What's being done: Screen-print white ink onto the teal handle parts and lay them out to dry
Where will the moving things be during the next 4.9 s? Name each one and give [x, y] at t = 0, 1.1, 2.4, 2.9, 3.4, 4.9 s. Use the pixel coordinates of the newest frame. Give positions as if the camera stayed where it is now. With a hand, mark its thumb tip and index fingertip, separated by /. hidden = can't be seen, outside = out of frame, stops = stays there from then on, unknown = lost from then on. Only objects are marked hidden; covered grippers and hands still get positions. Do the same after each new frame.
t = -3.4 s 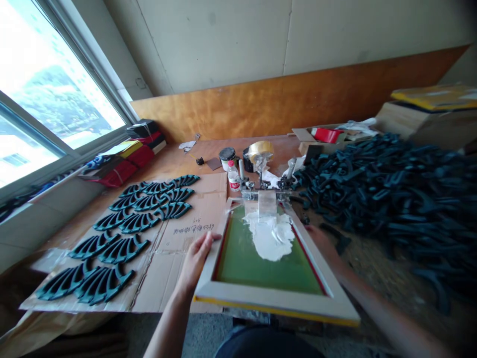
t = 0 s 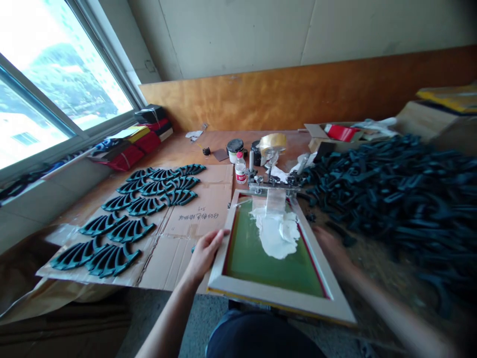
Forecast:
screen-printing frame with green mesh: [271, 247] [267, 247] [289, 178] [289, 178] [274, 242] [285, 206]
squeegee: [276, 203] [282, 244] hidden hidden [276, 198] [276, 198]
teal handle part: hidden hidden hidden [296, 228] hidden [278, 245]
left hand: [224, 232]/[229, 230] [230, 248]/[228, 238] [192, 253]/[198, 268] [207, 210]/[212, 217] [219, 222]/[228, 223] [213, 190]/[225, 192]
right hand: [308, 234]/[301, 231] [279, 249]/[276, 247] [324, 223]/[320, 220] [304, 229]/[297, 222] [305, 232]/[299, 229] [300, 217]/[304, 221]

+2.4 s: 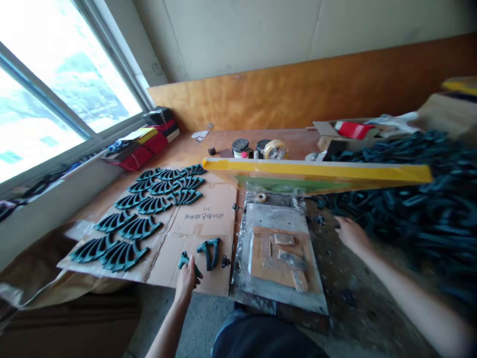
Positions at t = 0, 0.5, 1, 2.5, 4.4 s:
screen-printing frame with green mesh: [294, 181] [294, 181] [279, 245] [290, 209] [279, 246]
teal handle part: hidden [302, 232] hidden [282, 248] [282, 248]
left hand: [195, 254]/[202, 268] [210, 211]/[215, 219] [221, 224]/[231, 225] [214, 192]/[228, 194] [222, 227]/[230, 227]
right hand: [333, 227]/[328, 224] [310, 232]/[303, 225] [311, 236]/[305, 232] [306, 220]/[311, 224] [313, 241]/[305, 233]

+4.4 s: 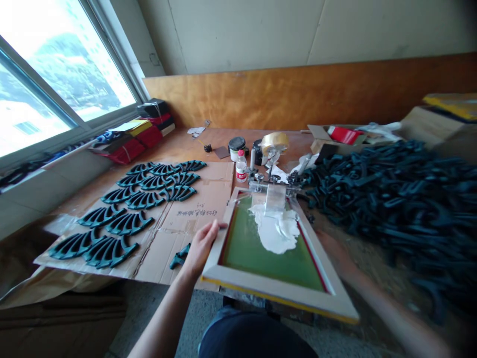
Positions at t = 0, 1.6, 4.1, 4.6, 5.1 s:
screen-printing frame with green mesh: [271, 242] [285, 192] [277, 178] [277, 178] [270, 240]
teal handle part: [208, 247] [208, 247] [184, 211] hidden hidden
teal handle part: [184, 253] hidden [166, 208] hidden hidden
teal handle part: [177, 261] hidden [165, 209] hidden hidden
teal handle part: hidden [276, 245] [158, 210] hidden hidden
left hand: [218, 221]/[225, 222] [217, 180]/[225, 185] [177, 223]/[174, 214] [190, 207]/[187, 196] [217, 215]/[227, 218]
right hand: [304, 238]/[297, 230] [288, 233]/[295, 235] unknown

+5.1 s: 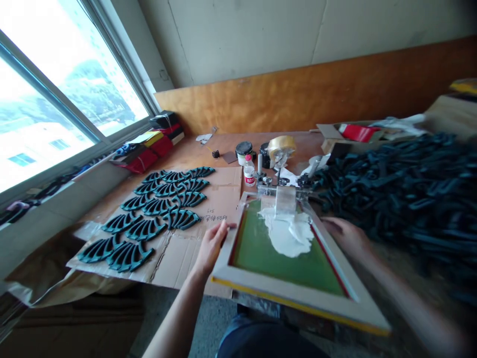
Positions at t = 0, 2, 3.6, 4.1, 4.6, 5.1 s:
screen-printing frame with green mesh: [282, 246] [295, 200] [282, 246] [277, 251] [276, 251] [296, 208]
squeegee: [285, 202] [285, 202] [285, 202] [280, 242] [289, 259] [283, 186]
left hand: [227, 222]/[236, 224] [221, 186]/[234, 190] [228, 228]/[235, 228] [237, 250]/[236, 240] [238, 249]/[235, 239] [219, 190]/[234, 195]

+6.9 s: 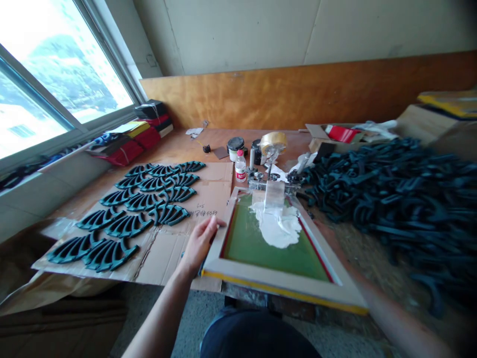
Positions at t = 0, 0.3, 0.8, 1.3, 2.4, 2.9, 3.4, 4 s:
screen-printing frame with green mesh: [272, 240] [265, 244] [265, 244] [272, 240] [290, 173] [290, 173] [270, 244] [266, 244]
squeegee: [274, 195] [262, 215] [272, 245] [276, 199] [276, 199] [276, 199] [276, 199] [281, 251]
teal handle part: hidden hidden hidden hidden [178, 268] [182, 260] stops
teal handle part: hidden hidden hidden hidden [335, 217] [274, 245] hidden hidden
left hand: [218, 218]/[226, 223] [228, 246]/[225, 234] [229, 246]/[226, 236] [220, 222]/[226, 220] [181, 263]/[185, 275] [207, 206]/[212, 212] [223, 227]/[229, 224] [228, 243]/[227, 234]
right hand: [303, 227]/[297, 226] [274, 222]/[271, 217] [283, 247]/[275, 250] [289, 195]/[289, 184] [332, 217]/[326, 216] [279, 245]/[271, 240] [305, 220]/[301, 215] [285, 249]/[281, 255]

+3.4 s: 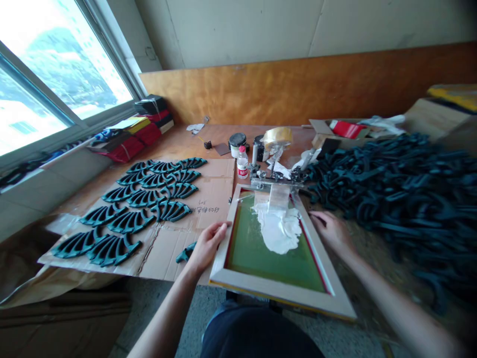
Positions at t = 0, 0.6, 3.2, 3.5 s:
screen-printing frame with green mesh: [273, 241] [268, 241] [296, 170] [275, 242]
squeegee: [279, 197] [284, 248] hidden [278, 198]
left hand: [226, 224]/[231, 221] [231, 240]/[229, 231] [212, 160]/[231, 172] [224, 222]/[230, 221]
right hand: [309, 217]/[304, 213] [288, 246]/[284, 252] [289, 248]/[273, 240] unknown

